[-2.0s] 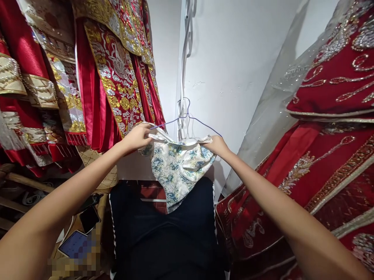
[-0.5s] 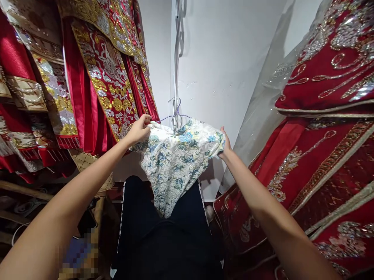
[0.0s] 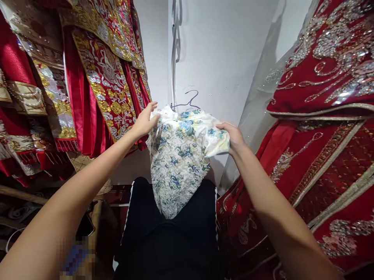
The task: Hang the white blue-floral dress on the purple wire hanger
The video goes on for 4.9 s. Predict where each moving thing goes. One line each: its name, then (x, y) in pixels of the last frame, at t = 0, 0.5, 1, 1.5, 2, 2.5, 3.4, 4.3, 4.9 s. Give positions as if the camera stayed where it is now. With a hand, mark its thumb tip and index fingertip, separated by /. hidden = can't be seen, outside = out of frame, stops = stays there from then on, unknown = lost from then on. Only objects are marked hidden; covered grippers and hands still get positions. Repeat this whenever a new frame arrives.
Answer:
white blue-floral dress: (178, 158) (149, 193) (136, 185) (170, 162) (169, 168) (166, 164) (166, 161) (168, 162) (172, 161)
purple wire hanger: (189, 107) (164, 142) (149, 140) (173, 114) (170, 127) stops
left hand: (160, 116)/(159, 104) (160, 147)/(164, 142) (155, 133)/(157, 127) (140, 133)/(135, 122) (153, 146)/(151, 143) (156, 148)/(153, 142) (164, 152)/(163, 152) (165, 181)/(162, 172) (179, 181)/(179, 183)
right hand: (216, 127)/(215, 126) (176, 186)/(171, 182) (170, 149)/(167, 130) (190, 125)/(190, 116) (180, 135)/(177, 127) (178, 155)/(175, 161) (173, 171)/(174, 176) (170, 178)/(170, 184) (176, 178)/(179, 184)

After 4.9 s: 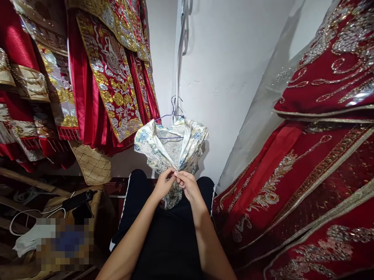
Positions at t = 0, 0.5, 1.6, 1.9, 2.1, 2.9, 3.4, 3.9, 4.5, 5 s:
white blue-floral dress: (172, 156) (168, 156) (166, 160) (160, 157) (168, 160) (173, 177) (167, 170) (169, 165) (174, 155) (171, 159)
purple wire hanger: (172, 123) (172, 123) (172, 123) (172, 123) (172, 123) (172, 123) (172, 123) (177, 121) (175, 108) (176, 111)
left hand: (177, 175)/(178, 177) (173, 174)/(173, 178) (169, 115)/(168, 118) (130, 118)/(134, 120) (137, 140)/(136, 142) (171, 152)/(174, 163) (145, 150)/(140, 153) (153, 126)/(155, 122) (147, 115)/(146, 118) (151, 115)/(149, 120)
right hand: (175, 173)/(177, 178) (171, 169)/(171, 175) (171, 126)/(171, 131) (171, 154)/(172, 158) (173, 157)/(174, 162) (174, 154)/(172, 151) (184, 139)/(184, 139) (184, 139)/(182, 139) (202, 122)/(201, 127) (214, 117)/(200, 124)

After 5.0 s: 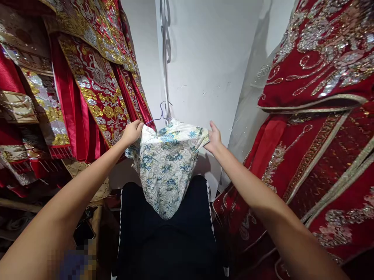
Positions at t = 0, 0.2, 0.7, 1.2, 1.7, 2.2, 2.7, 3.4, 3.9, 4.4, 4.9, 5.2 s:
white blue-floral dress: (168, 165) (169, 153) (136, 194) (169, 161) (165, 169) (162, 164) (171, 163) (164, 162) (165, 168) (166, 159) (175, 175) (173, 192)
purple wire hanger: (163, 120) (153, 116) (142, 142) (178, 121) (160, 126) stops
left hand: (143, 124)/(142, 128) (146, 124)/(141, 122) (164, 124)/(173, 131) (143, 143)/(152, 148) (150, 160)/(151, 159) (157, 177)/(147, 164) (170, 181)/(168, 185) (175, 170)/(176, 169) (167, 124)/(168, 127) unknown
right hand: (204, 119)/(191, 127) (206, 106)/(185, 117) (168, 162)/(169, 136) (191, 137)/(195, 120) (169, 152)/(163, 142) (167, 179)/(173, 180) (172, 151)/(168, 147) (176, 126)/(176, 120) (173, 137)/(174, 136) (171, 164)/(166, 160) (169, 178)/(170, 172) (174, 174)/(173, 169)

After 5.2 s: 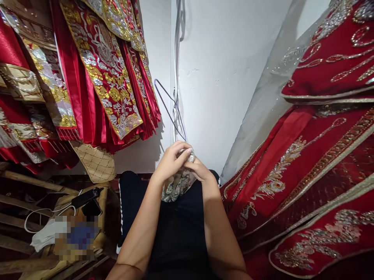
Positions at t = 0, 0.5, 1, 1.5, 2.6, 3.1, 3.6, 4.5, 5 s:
white blue-floral dress: (178, 180) (191, 179) (157, 144) (167, 155) (177, 151) (176, 148) (172, 169) (166, 154) (170, 151)
purple wire hanger: (172, 111) (172, 111) (172, 111) (188, 118) (177, 106) (176, 103) (157, 122) (162, 111) (166, 106)
left hand: (191, 150)/(194, 151) (178, 169)/(166, 176) (148, 113)/(150, 111) (156, 119)/(150, 121) (154, 114)/(149, 119) (147, 114)/(145, 117) (165, 122)/(164, 121) (160, 103)/(159, 99) (167, 97)/(164, 101)
right hand: (180, 163)/(179, 159) (210, 159)/(211, 158) (173, 132)/(172, 133) (179, 138)/(178, 140) unknown

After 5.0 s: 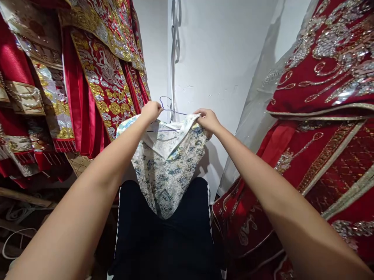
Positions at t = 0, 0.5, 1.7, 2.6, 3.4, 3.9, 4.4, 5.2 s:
white blue-floral dress: (167, 162) (175, 166) (169, 156) (169, 159) (161, 143) (168, 145) (174, 152) (185, 162)
purple wire hanger: (163, 118) (169, 127) (169, 122) stops
left hand: (164, 111)/(161, 114) (157, 130)/(161, 119) (164, 163)/(166, 161) (176, 191)/(177, 194) (161, 130)/(164, 125) (153, 119)/(155, 122) (143, 152)/(146, 153) (182, 163)/(186, 167)
right hand: (197, 121)/(194, 118) (202, 130)/(200, 129) (173, 179)/(173, 179) (183, 172)/(185, 171) (170, 126)/(170, 126) (176, 146)/(175, 146) (176, 167)/(174, 162) (184, 168)/(180, 166)

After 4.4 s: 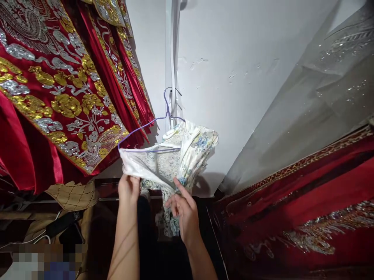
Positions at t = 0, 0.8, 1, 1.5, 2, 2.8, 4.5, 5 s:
white blue-floral dress: (174, 165) (192, 197) (182, 222) (169, 193) (160, 188) (166, 188) (177, 174) (186, 167)
purple wire hanger: (164, 130) (164, 130) (164, 130) (164, 130) (174, 134) (179, 132) (166, 121) (164, 114)
left hand: (131, 165)/(135, 165) (187, 201)/(193, 205) (178, 198)/(185, 200) (142, 186)/(144, 186) (128, 150)/(127, 154) (134, 150)/(133, 151) (137, 126)/(133, 134) (148, 126)/(148, 124)
right hand: (177, 193)/(174, 179) (191, 209)/(183, 198) (172, 228)/(171, 209) (185, 151)/(180, 142) (190, 161)/(184, 161) (196, 160)/(192, 159) (233, 132)/(208, 134) unknown

